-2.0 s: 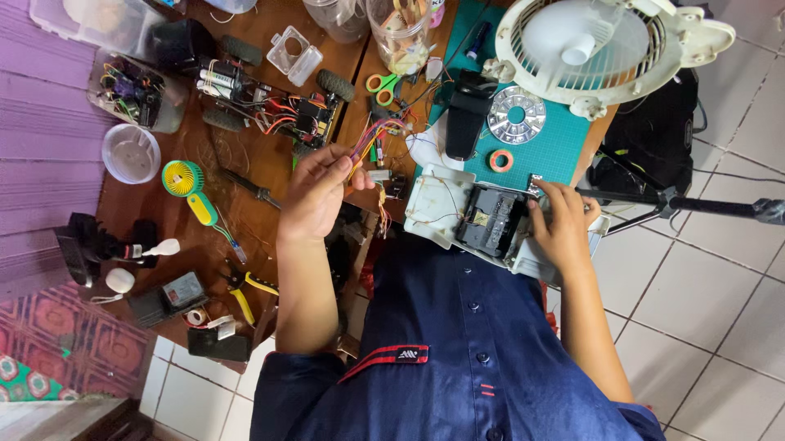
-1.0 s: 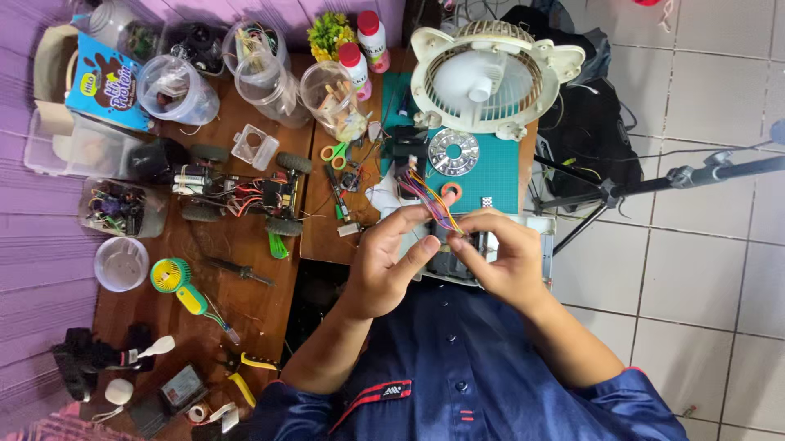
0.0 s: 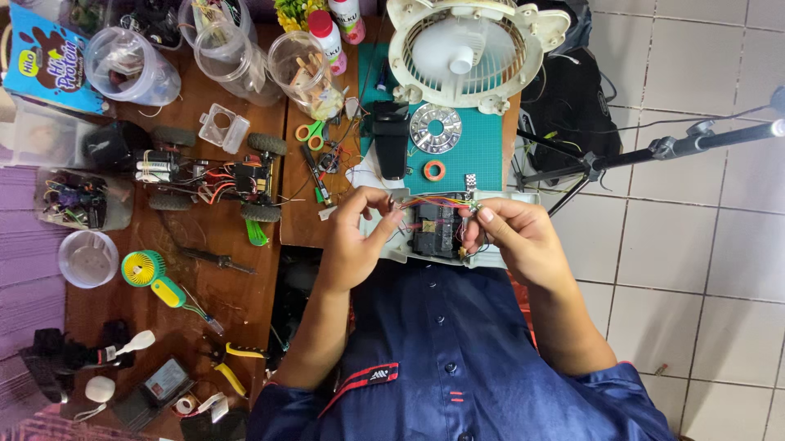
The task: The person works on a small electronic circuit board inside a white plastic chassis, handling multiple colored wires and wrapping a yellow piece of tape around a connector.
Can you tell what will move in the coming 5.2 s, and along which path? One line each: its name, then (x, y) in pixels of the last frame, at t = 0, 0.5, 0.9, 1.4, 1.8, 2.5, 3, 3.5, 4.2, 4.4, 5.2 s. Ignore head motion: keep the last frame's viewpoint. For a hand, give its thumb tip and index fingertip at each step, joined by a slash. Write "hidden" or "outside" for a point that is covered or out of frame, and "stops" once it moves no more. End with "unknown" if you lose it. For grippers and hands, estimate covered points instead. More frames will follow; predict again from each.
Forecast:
bundle of colored wires with LEDs and small circuit board: (444, 202) (446, 209) (450, 211) (453, 216) (441, 224) (456, 234) (456, 234) (456, 226) stops
left hand: (400, 214)/(391, 207) (391, 241)/(388, 234) (382, 229)/(404, 242) (402, 234)/(424, 199) (396, 208)/(413, 209) (448, 226)/(449, 222) (450, 231)/(450, 222) (437, 221)/(439, 214) stops
right hand: (485, 213)/(466, 217) (484, 214)/(460, 219) (488, 216)/(466, 220) (495, 225)/(474, 227) (478, 235)/(463, 244) (489, 237)/(475, 214) (468, 232)/(461, 223) (473, 227)/(470, 219) (470, 221)/(468, 203) (471, 223)/(469, 200) (466, 229)/(481, 210)

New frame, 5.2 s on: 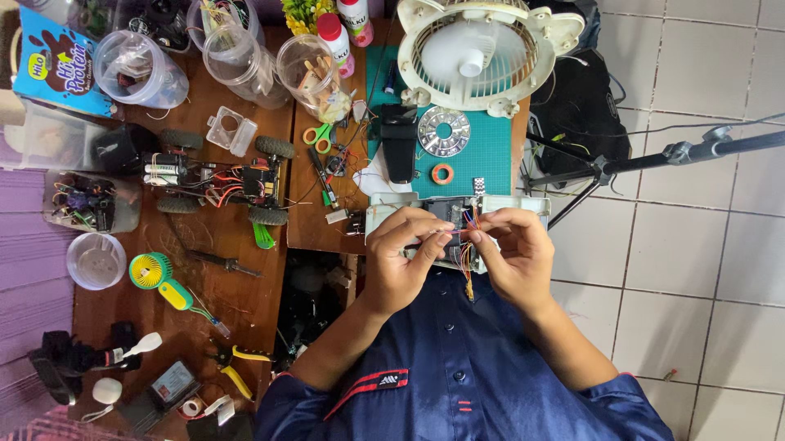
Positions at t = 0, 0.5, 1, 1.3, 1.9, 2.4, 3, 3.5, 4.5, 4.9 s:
bundle of colored wires with LEDs and small circuit board: (469, 233) (469, 230) (470, 239) (465, 228) (523, 232) (482, 225) (492, 227) (490, 226) (482, 226) (480, 232)
small flat white battery: (336, 216) (336, 216) (336, 216) (336, 216) (336, 216) (336, 216) (330, 221) (448, 269) (471, 265) (474, 265)
left hand: (447, 232)/(449, 223) (448, 234)/(448, 227) (446, 250)/(447, 236) (421, 241)/(428, 232) (367, 256)/(363, 244) (340, 229)/(332, 216) (335, 235)/(324, 224) (434, 279)/(451, 263) (466, 283)/(464, 254) (468, 281)/(465, 255)
right hand: (476, 237)/(492, 218) (477, 234)/(492, 214) (493, 265)/(488, 223) (511, 254)/(506, 244) (552, 252)/(541, 248) (517, 239)/(501, 223) (508, 253)/(493, 225) (499, 248)/(485, 220) (491, 250)/(482, 223) (495, 252)/(494, 223)

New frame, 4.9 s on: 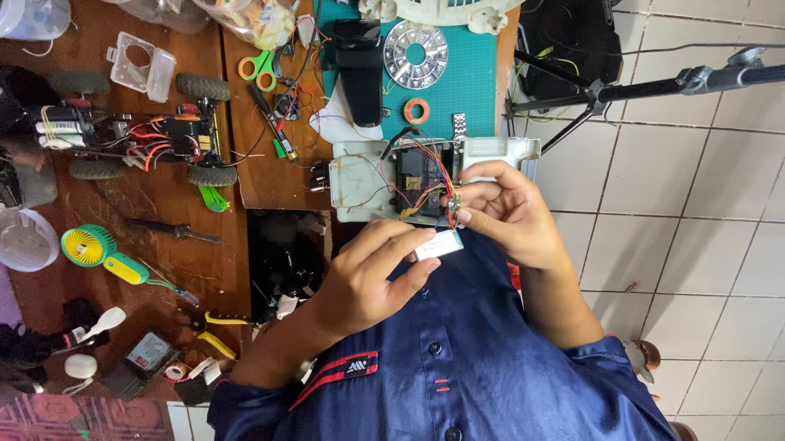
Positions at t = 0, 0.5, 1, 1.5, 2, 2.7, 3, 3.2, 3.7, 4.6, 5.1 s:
bundle of colored wires with LEDs and small circuit board: (449, 191) (449, 193) (454, 191) (453, 192) (453, 195) (456, 195) (456, 195) (455, 195) (455, 185) (476, 182) (481, 180)
small flat white battery: (439, 245) (438, 247) (437, 247) (436, 245) (438, 247) (443, 249) (441, 249) (439, 246) (428, 233) (400, 225) (402, 225)
left hand: (433, 262)/(428, 233) (431, 260)/(429, 231) (432, 262)/(427, 232) (431, 256)/(427, 230) (433, 261)/(427, 231) (438, 263)/(434, 236) (438, 263)/(433, 234) (436, 262)/(430, 231) (438, 235)/(429, 214) (426, 217)/(421, 216) (430, 218)/(425, 217)
right hand: (466, 214)/(465, 180) (464, 217)/(463, 198) (465, 215)/(467, 204) (468, 216)/(466, 206) (465, 221)/(467, 207) (464, 222)/(466, 213) (463, 221)/(461, 216) (462, 220)/(460, 215) (460, 204)/(465, 195) (453, 204)/(458, 208) (451, 203)/(454, 208)

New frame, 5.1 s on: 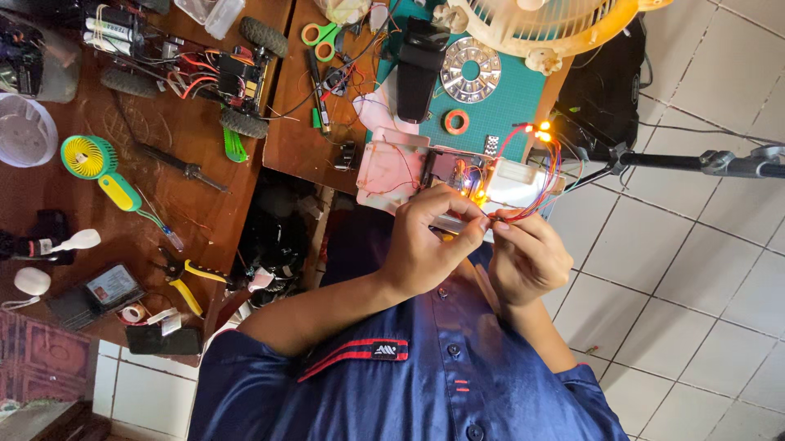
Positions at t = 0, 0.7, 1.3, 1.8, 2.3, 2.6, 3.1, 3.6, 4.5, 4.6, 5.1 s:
bundle of colored wires with LEDs and small circuit board: (534, 202) (541, 192) (598, 205) (617, 210) (632, 213) (626, 211) (630, 215) (618, 216) (606, 197) (609, 200) (603, 206)
small flat white battery: (451, 224) (487, 234) (520, 231) (533, 229) (544, 228) (538, 231) (536, 234) (536, 233) (534, 214) (537, 218) (532, 224)
left hand: (484, 223)/(477, 221) (479, 221)/(474, 204) (439, 206)/(447, 179) (458, 213)/(469, 194) (461, 211)/(465, 200) (474, 214)/(472, 200) (473, 199)/(469, 192) (433, 204)/(436, 197) (404, 192)/(409, 173) (402, 189)/(408, 169) (385, 175)/(390, 165)
right hand: (496, 217)/(503, 221) (525, 210)/(530, 207) (579, 224)/(589, 219) (599, 226)/(611, 220) (619, 224)/(627, 217) (610, 225)/(619, 219) (609, 232)/(620, 224) (602, 230)/(611, 222) (593, 209)/(604, 202) (599, 211)/(609, 205) (594, 216)/(605, 213)

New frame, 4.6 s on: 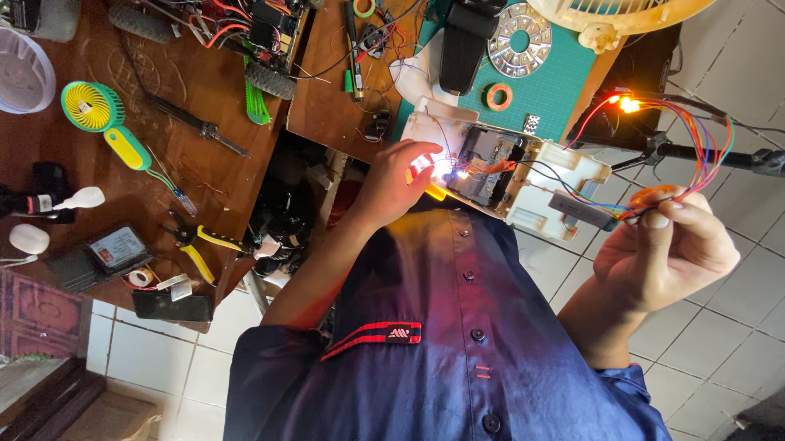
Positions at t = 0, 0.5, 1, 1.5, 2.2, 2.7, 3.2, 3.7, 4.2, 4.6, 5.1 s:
bundle of colored wires with LEDs and small circuit board: (666, 196) (658, 202) (631, 196) (616, 192) (602, 178) (590, 175) (589, 174) (589, 176) (599, 183) stops
small flat white battery: (584, 211) (575, 216) (557, 216) (550, 211) (552, 197) (546, 195) (546, 195) (545, 196) (551, 201) stops
left hand: (431, 169)/(439, 149) (414, 154)/(421, 144) (416, 140)/(421, 134) (418, 139)/(421, 131) (431, 126)/(435, 128) (421, 126)/(426, 126) (412, 120)/(417, 126) (440, 136)/(442, 140) (457, 143)/(453, 142) (456, 122)/(450, 119) (446, 115)/(445, 113)
right hand: (656, 208)/(668, 202) (647, 213)/(660, 210) (618, 212)/(629, 209) (604, 207)/(609, 206) (596, 195)/(601, 190) (587, 190)/(591, 186) (586, 190)/(590, 186) (586, 191)/(588, 186) (593, 198)/(595, 197) (597, 203)/(602, 199) (595, 200)/(595, 198)

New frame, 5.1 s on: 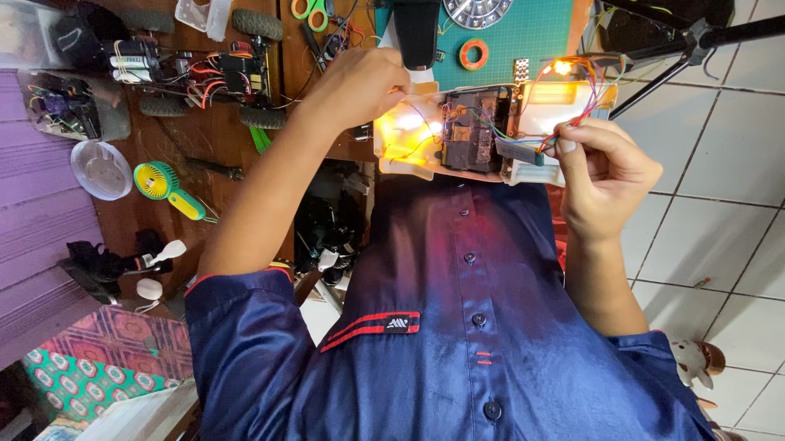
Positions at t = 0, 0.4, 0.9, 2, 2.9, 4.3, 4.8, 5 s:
bundle of colored wires with LEDs and small circuit board: (579, 118) (577, 117) (573, 115) (577, 114) (582, 98) (559, 69) stops
small flat white battery: (520, 152) (517, 153) (514, 152) (526, 146) (538, 144) (516, 120) (520, 115) (523, 119)
white plastic toy truck body: (482, 132) (482, 132) (482, 132) (484, 137) (463, 130) (459, 120) stops
left hand: (401, 92)/(400, 90) (399, 95)/(401, 97) (402, 95)/(399, 97) (417, 113)/(420, 109) (438, 137)/(405, 103) (444, 131)/(396, 108) (443, 125)/(393, 106) (435, 124)/(398, 108)
right hand: (562, 137)/(562, 135) (559, 136)/(561, 130) (557, 135)/(559, 129) (572, 131)/(574, 125) (583, 123)/(581, 124) (558, 94)/(557, 86) stops

